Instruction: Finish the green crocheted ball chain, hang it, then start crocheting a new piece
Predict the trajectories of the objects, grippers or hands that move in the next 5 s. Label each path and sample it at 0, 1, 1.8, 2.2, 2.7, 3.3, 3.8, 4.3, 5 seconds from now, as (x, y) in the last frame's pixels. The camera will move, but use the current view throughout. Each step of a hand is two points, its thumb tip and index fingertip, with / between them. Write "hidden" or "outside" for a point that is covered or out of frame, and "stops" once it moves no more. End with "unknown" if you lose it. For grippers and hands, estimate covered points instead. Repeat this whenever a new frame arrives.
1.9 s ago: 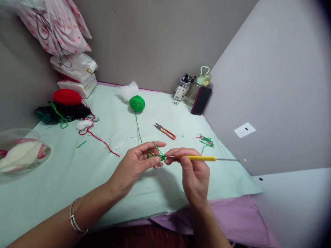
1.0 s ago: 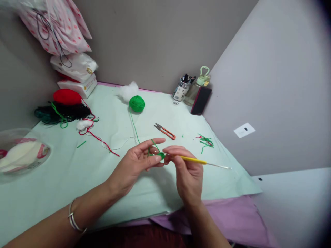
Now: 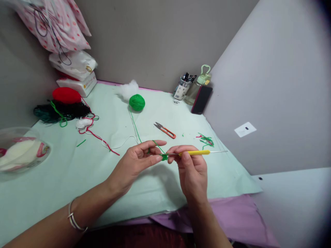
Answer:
yellow-handled crochet hook: (196, 153) (199, 157) (195, 159) (200, 167) (198, 156) (202, 162) (179, 191) (194, 166) (196, 157)
left hand: (164, 155)/(166, 143) (162, 150)/(165, 138) (164, 153)/(164, 138) (163, 152)/(162, 138) (164, 154)/(161, 135) (163, 154)/(163, 137) (166, 155)/(166, 141) (166, 155)/(166, 141) (165, 156)/(167, 146)
right hand: (183, 151)/(175, 152) (185, 153)/(176, 153) (177, 154)/(170, 152) (179, 156)/(172, 153) (182, 152)/(174, 152) (183, 157)/(174, 156) (169, 165)/(161, 159) (171, 159)/(165, 154) (178, 153)/(171, 151)

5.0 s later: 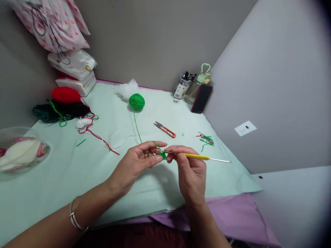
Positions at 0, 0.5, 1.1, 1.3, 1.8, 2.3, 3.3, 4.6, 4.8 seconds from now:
yellow-handled crochet hook: (196, 156) (197, 154) (188, 183) (172, 189) (193, 165) (199, 154) (193, 161) (200, 160) (201, 170)
left hand: (164, 155)/(166, 145) (164, 155)/(166, 145) (160, 155)/(163, 143) (165, 154)/(165, 140) (165, 157)/(168, 143) (161, 150)/(164, 142) (165, 154)/(166, 143) (164, 155)/(160, 153) (164, 155)/(160, 152)
right hand: (178, 153)/(171, 151) (182, 152)/(175, 151) (168, 164)/(159, 160) (167, 165)/(157, 159) (173, 156)/(167, 153) (182, 152)/(175, 150) (175, 152)/(168, 152) (183, 155)/(176, 154) (179, 160)/(171, 157)

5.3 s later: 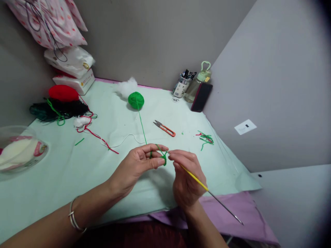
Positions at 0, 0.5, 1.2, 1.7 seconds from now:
yellow-handled crochet hook: (195, 178) (193, 166) (196, 153) (202, 162)
left hand: (167, 159)/(168, 150) (167, 161)/(165, 138) stops
right hand: (175, 160)/(168, 157) (170, 162)/(166, 159) (182, 152)/(176, 152) (180, 159)/(173, 158)

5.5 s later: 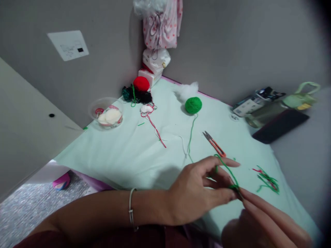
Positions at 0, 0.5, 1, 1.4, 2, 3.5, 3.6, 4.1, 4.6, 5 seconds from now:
yellow-handled crochet hook: (242, 200) (244, 239) (312, 221) (251, 228) (288, 198) (251, 230) (271, 227) (287, 200) (297, 233) (307, 222)
small green crochet piece: (236, 189) (235, 187) (230, 183) (228, 176) (231, 182) (227, 176) (224, 182) (225, 179) (223, 179) (223, 176)
left hand: (248, 202)/(243, 168) (243, 186)/(229, 160) (243, 181)/(228, 156) (238, 177)/(227, 161) (239, 180)/(232, 167) (238, 180)/(227, 161) (232, 174)/(226, 165) (231, 179)/(228, 167) (226, 179)/(228, 164) (232, 174)/(227, 159)
right hand: (240, 201)/(232, 203) (229, 196)/(231, 189) (268, 196)/(261, 193) (232, 190)/(231, 181) (259, 185)/(250, 184) (226, 191)/(227, 181) (234, 191)/(233, 182) (256, 186)/(247, 183) (247, 198)/(239, 190) (260, 196)/(252, 189)

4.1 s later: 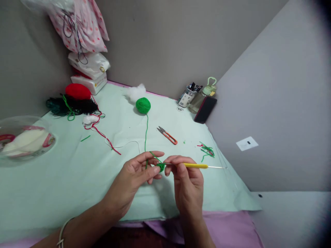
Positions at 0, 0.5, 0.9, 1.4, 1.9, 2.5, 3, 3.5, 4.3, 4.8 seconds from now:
yellow-handled crochet hook: (194, 165) (197, 188) (202, 176) (190, 188) (194, 171) (192, 161) (197, 164) (197, 171) (201, 172) (205, 181)
left hand: (163, 164)/(164, 155) (161, 167)/(162, 153) (160, 161)/(162, 148) (163, 161)/(165, 152) (166, 166)/(165, 152) (162, 163)/(163, 151) (164, 164)/(164, 152) (167, 167)/(165, 154) (167, 167)/(163, 149) (163, 166)/(160, 149)
right hand: (179, 163)/(172, 163) (174, 176)/(164, 173) (182, 169)/(173, 167) (172, 173)/(165, 168) (175, 165)/(169, 164) (183, 159)/(176, 162) (186, 162)/(177, 165) (179, 166)/(171, 166) (181, 166)/(175, 166) (181, 174)/(175, 173)

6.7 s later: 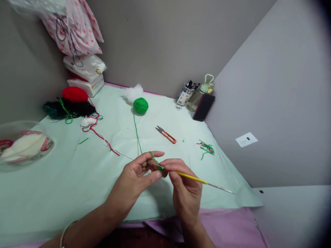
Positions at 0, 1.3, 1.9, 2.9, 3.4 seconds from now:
yellow-handled crochet hook: (192, 178) (182, 219) (199, 192) (197, 189) (188, 204)
left hand: (164, 169)/(163, 154) (159, 165)/(156, 147) (157, 168)/(158, 150) (155, 167)/(161, 156) (158, 169)/(158, 151)
right hand: (171, 169)/(166, 168) (164, 184)/(156, 180) (173, 179)/(165, 176) (171, 176)/(165, 176) (166, 179)/(158, 175)

